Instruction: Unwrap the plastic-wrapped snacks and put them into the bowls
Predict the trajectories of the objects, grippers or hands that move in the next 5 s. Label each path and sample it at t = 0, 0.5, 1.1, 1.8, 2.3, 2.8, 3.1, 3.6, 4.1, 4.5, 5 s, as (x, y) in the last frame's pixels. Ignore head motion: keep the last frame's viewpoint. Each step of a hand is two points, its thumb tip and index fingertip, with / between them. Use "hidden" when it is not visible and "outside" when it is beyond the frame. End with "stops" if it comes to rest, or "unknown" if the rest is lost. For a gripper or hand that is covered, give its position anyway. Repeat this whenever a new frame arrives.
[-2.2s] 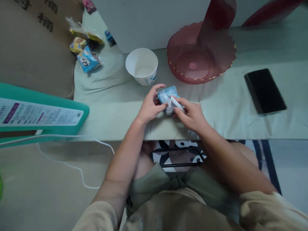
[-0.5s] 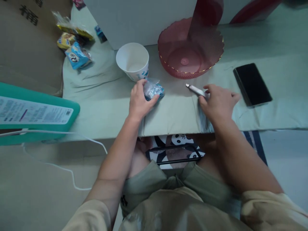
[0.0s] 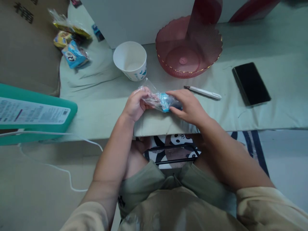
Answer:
light blue snack packets: (164, 102) (165, 100) (166, 103) (168, 106) (173, 106) (211, 65) (188, 59) stops
clear plastic wrap: (154, 99) (160, 102) (170, 108) (166, 115) (162, 107) (161, 114) (161, 116) (156, 118) (173, 110) (168, 95) (171, 108)
left hand: (148, 92)/(147, 95) (128, 91)/(126, 89) (152, 114)/(149, 119) (156, 95)/(152, 101) (144, 84)/(144, 88) (141, 92)/(140, 97) (142, 93)/(141, 98) (147, 94)/(145, 102) (152, 98)/(148, 94) (146, 95)/(143, 94) (133, 95)/(130, 97)
right hand: (172, 107)/(165, 95) (199, 98)/(192, 93) (181, 119)/(181, 124) (177, 109)/(175, 97) (175, 110)/(173, 102) (198, 75)/(215, 58) (194, 55)/(212, 27) (170, 111)/(175, 105) (202, 87)/(205, 91) (203, 87)/(202, 95) (204, 92)/(205, 91)

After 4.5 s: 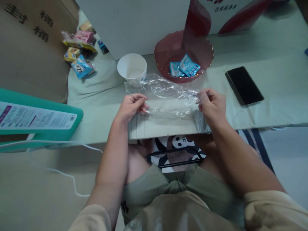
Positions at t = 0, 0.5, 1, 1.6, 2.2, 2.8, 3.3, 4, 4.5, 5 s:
clear plastic wrap: (167, 98) (170, 110) (168, 112) (161, 127) (166, 103) (169, 101) (165, 114) (164, 108) (165, 107) (170, 105)
left hand: (147, 99)/(145, 98) (135, 99)/(133, 102) (136, 95)/(134, 98) (143, 124)/(154, 102) (143, 94)/(172, 101) (157, 103)/(158, 100) (151, 95)/(152, 103) (157, 107)/(155, 103) (142, 97)/(142, 100) (171, 107)/(171, 100)
right hand: (198, 90)/(199, 97) (199, 94)/(201, 93) (200, 96)/(203, 101) (171, 127)/(165, 113) (172, 102)/(180, 106) (178, 100)/(178, 104) (176, 102)/(178, 97) (170, 111)/(172, 108) (178, 106)/(178, 104) (179, 107)/(177, 105)

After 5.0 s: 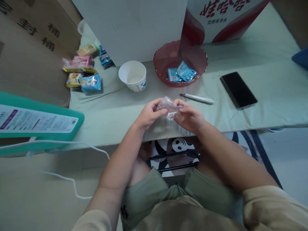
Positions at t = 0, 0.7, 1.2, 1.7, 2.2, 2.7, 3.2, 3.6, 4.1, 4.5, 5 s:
white utility knife: (197, 98) (197, 98) (197, 98) (197, 98) (195, 97) (169, 99) (189, 98) (184, 95) (192, 98) stops
blue and red snack packets: (91, 83) (91, 83) (116, 90) (138, 97) (159, 102) (156, 98) (157, 101) (159, 109) (160, 111) (159, 108) (158, 108)
clear plastic wrap: hidden hidden hidden hidden (162, 105) (160, 100) (162, 103) (158, 106) (150, 106) (154, 107) (157, 110)
left hand: (170, 109)/(169, 103) (137, 75)/(135, 71) (113, 68)/(104, 64) unknown
right hand: (177, 110)/(175, 108) (173, 98)/(170, 99) (174, 100)/(171, 100) (171, 102)/(168, 102) (197, 100)/(196, 97) (175, 104)/(169, 104) (190, 102)/(188, 99) (184, 103)/(180, 97) (172, 118)/(160, 111) (183, 111)/(178, 110) (174, 114)/(171, 109)

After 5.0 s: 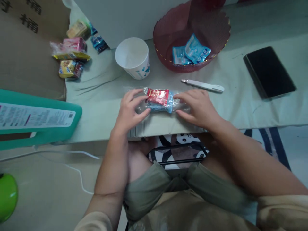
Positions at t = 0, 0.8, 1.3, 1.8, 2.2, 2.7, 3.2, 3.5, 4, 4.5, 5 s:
blue and red snack packets: (159, 100) (160, 105) (161, 107) (166, 105) (197, 84) (186, 39) stops
clear plastic wrap: (158, 103) (162, 115) (159, 109) (157, 110) (163, 113) (165, 112) (171, 117) (171, 120) (170, 122) (176, 114) (172, 109)
left hand: (146, 107)/(146, 98) (145, 114)/(144, 113) (140, 102)/(135, 101) (133, 99)/(131, 99) (134, 95)/(131, 97) (138, 95)/(135, 95) (172, 148)/(171, 133) (168, 125)/(168, 115) (151, 113)/(155, 109) (153, 119)/(157, 122) (134, 95)/(135, 97)
right hand: (178, 108)/(175, 101) (176, 115)/(173, 112) (160, 116)/(153, 98) (166, 114)/(152, 95) (196, 85)/(195, 61) (176, 122)/(166, 101) (194, 134)/(188, 136) (196, 144)/(189, 132) (203, 133)/(196, 134) (211, 95)/(215, 91) (203, 101)/(211, 86)

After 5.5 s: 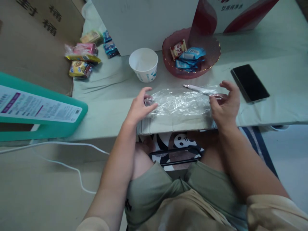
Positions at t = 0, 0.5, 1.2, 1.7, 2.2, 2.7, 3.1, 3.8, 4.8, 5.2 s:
clear plastic wrap: (180, 103) (175, 102) (171, 104) (170, 111) (167, 111) (166, 105) (176, 110) (169, 103) (172, 99) (160, 94)
left hand: (156, 105)/(152, 90) (147, 88)/(148, 92) (149, 101)/(147, 109) (155, 106)/(148, 94) (154, 103)/(151, 85) (161, 93)/(159, 94) (157, 96)/(160, 99) (165, 98)/(162, 98) (169, 98)/(166, 94) (159, 90)/(154, 90)
right hand: (212, 96)/(220, 80) (201, 102)/(202, 88) (180, 112)/(179, 98) (183, 121)/(185, 110) (167, 115)/(168, 110) (179, 103)/(174, 105) (192, 89)/(187, 89) (173, 100)/(178, 98) (174, 105)/(176, 105) (180, 95)/(176, 94)

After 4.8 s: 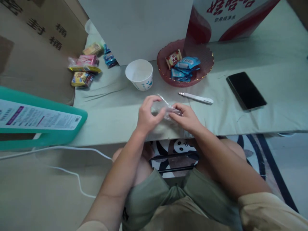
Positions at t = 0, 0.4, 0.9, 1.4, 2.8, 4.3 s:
clear plastic wrap: (166, 108) (155, 102) (134, 55) hidden hidden hidden
plastic-wrapped long yellow snack pack: (85, 69) (85, 69) (85, 69) (85, 69) (78, 53) (165, 103)
left hand: (163, 108)/(160, 103) (154, 99)/(149, 99) (132, 66)/(135, 63) unknown
right hand: (168, 115)/(170, 114) (174, 104)/(171, 102) (168, 117)/(161, 119) (167, 114)/(159, 116) (126, 109)/(132, 115) (164, 116)/(163, 116)

